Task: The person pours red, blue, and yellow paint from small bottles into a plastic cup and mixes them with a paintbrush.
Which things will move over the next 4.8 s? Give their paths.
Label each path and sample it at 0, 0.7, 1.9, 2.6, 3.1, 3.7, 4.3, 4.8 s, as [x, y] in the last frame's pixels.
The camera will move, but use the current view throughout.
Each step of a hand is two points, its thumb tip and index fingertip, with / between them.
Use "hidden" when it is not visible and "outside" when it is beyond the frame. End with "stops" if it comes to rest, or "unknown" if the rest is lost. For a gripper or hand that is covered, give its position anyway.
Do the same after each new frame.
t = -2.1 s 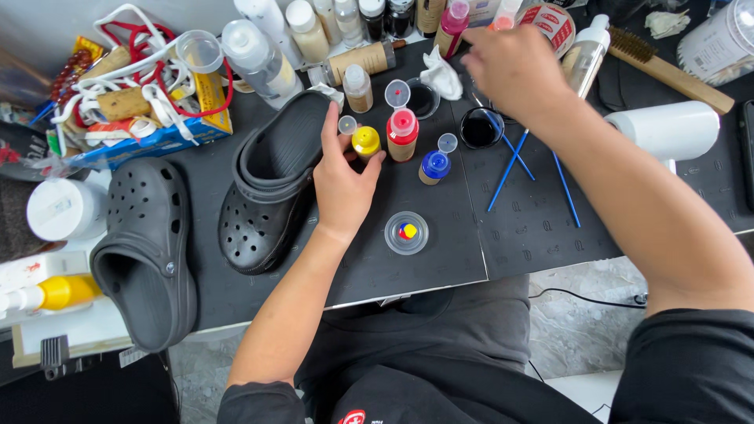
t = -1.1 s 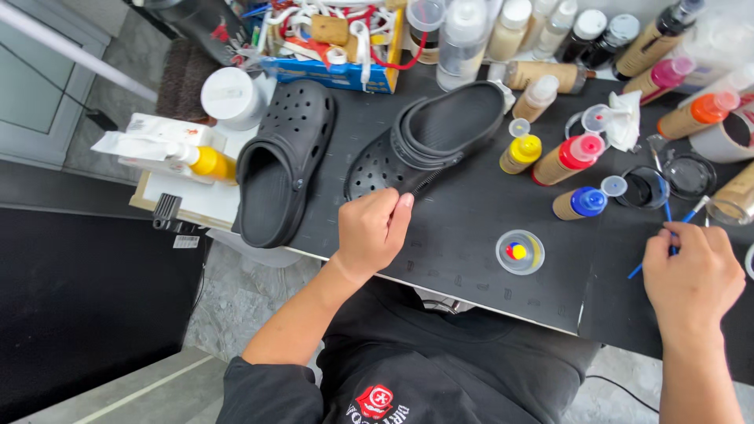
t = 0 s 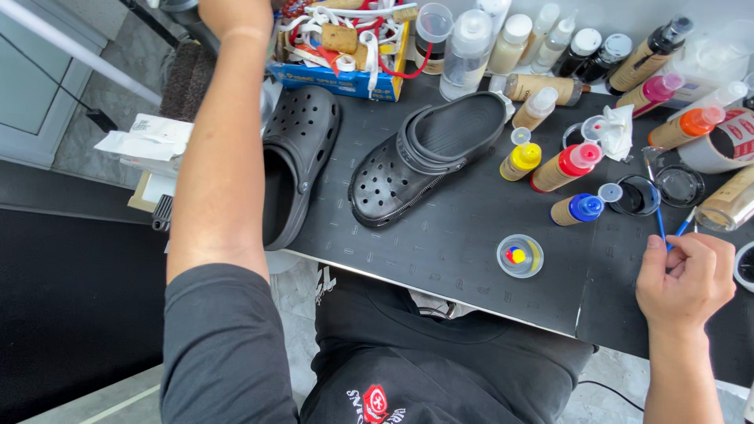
blue paintbrush with flat orange bristles: hidden [271, 3] [465, 219] [655, 313] [616, 256] [606, 247] [608, 236] [605, 239]
small clear plastic mixing cup: [520, 256] [520, 256] [520, 256] [520, 256] [536, 257] stops
right hand: [657, 243]/[671, 247] [672, 250]/[689, 256] [616, 337]/[609, 353] [628, 301]/[617, 298] [591, 243]/[594, 245] [581, 234]/[586, 237] [578, 224]/[583, 227] [576, 230]/[583, 234]

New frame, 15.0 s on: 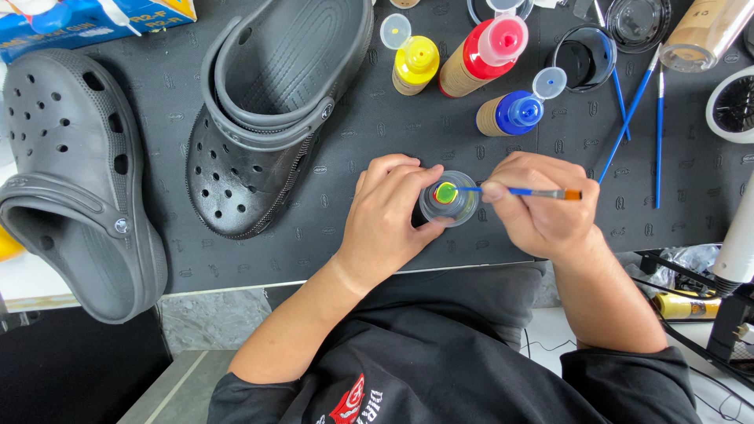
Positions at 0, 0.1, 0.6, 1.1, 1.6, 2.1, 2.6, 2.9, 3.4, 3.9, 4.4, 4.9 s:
blue paintbrush with flat orange bristles: [518, 192] [508, 203] [510, 201] [513, 195] [505, 200] [513, 184] [506, 192] [501, 199] [506, 199] [511, 195] [507, 199] [506, 200]
right hand: [481, 182]/[490, 186] [477, 190]/[486, 190] [477, 190]/[486, 190] [476, 185]/[486, 188] [473, 187]/[484, 187] [475, 181]/[482, 186] [472, 183]/[483, 186] [471, 191]/[480, 192] stops

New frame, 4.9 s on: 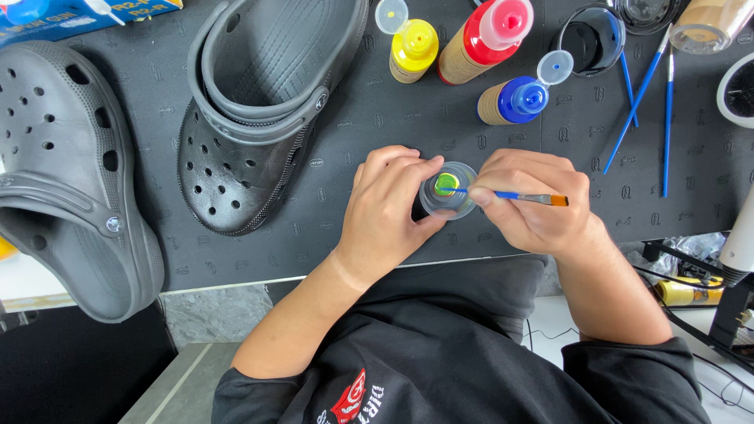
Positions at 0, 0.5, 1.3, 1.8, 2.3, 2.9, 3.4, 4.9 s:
blue paintbrush with flat orange bristles: [508, 194] [511, 193] [524, 191] [513, 194] [508, 196] [512, 194] [504, 198] [521, 185]

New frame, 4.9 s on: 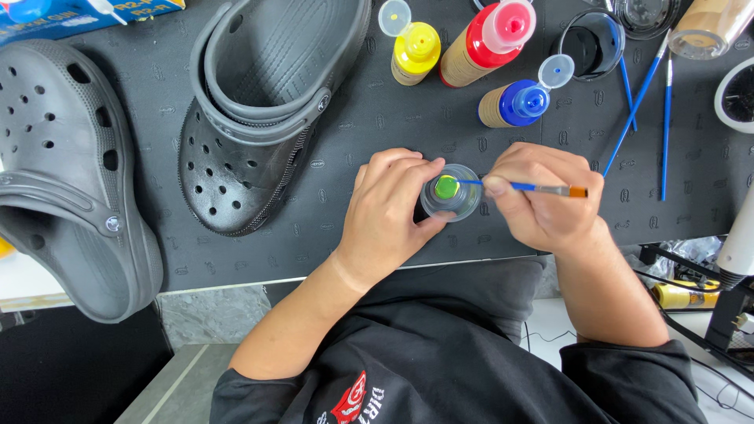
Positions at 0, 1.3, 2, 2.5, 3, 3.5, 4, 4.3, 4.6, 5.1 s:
blue paintbrush with flat orange bristles: [522, 186] [513, 203] [507, 203] [510, 205] [514, 199] [512, 202] [510, 203] [501, 205] [507, 196] [509, 191]
right hand: [481, 177]/[489, 181] [477, 191]/[488, 192] [474, 188]/[483, 188] [470, 195]/[480, 194] [473, 189]/[483, 189] [473, 192]/[483, 189] [472, 192]/[482, 190] [466, 199]/[477, 193] [467, 193]/[479, 189] [473, 186]/[483, 183]

